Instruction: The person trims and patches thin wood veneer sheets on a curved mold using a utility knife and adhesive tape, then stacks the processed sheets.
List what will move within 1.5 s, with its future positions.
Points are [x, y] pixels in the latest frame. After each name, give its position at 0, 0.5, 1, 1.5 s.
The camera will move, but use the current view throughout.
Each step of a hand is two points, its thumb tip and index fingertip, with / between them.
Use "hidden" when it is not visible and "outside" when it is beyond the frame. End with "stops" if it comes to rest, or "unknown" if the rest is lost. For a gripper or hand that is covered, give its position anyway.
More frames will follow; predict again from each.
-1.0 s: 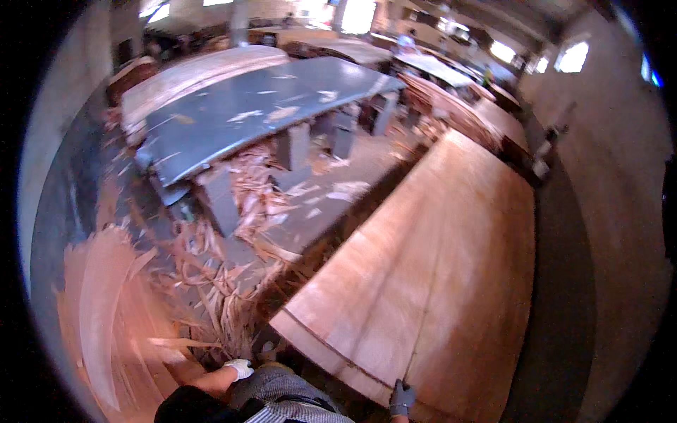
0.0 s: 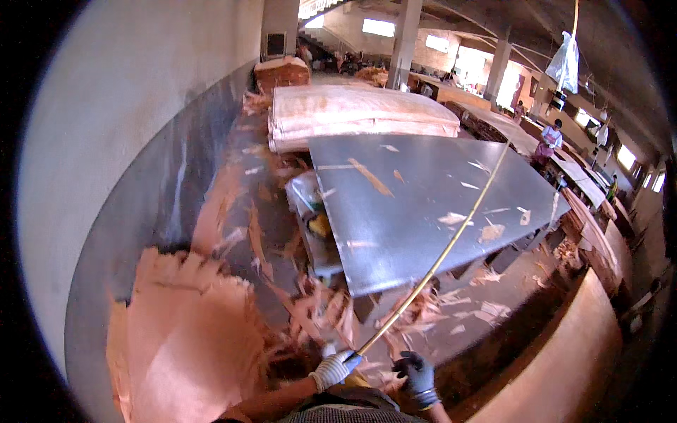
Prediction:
long thin bamboo stick: [449, 247] [337, 167] [295, 127] [283, 125]
dark-handled utility knife: hidden [317, 145] [286, 79] [266, 71]
left hand: [359, 361]/[357, 359] [268, 259]/[270, 253] [239, 199]/[240, 199] [218, 167]/[217, 167]
right hand: [405, 357]/[400, 355] [345, 137]/[312, 152] [288, 81]/[274, 84] [269, 71]/[260, 74]

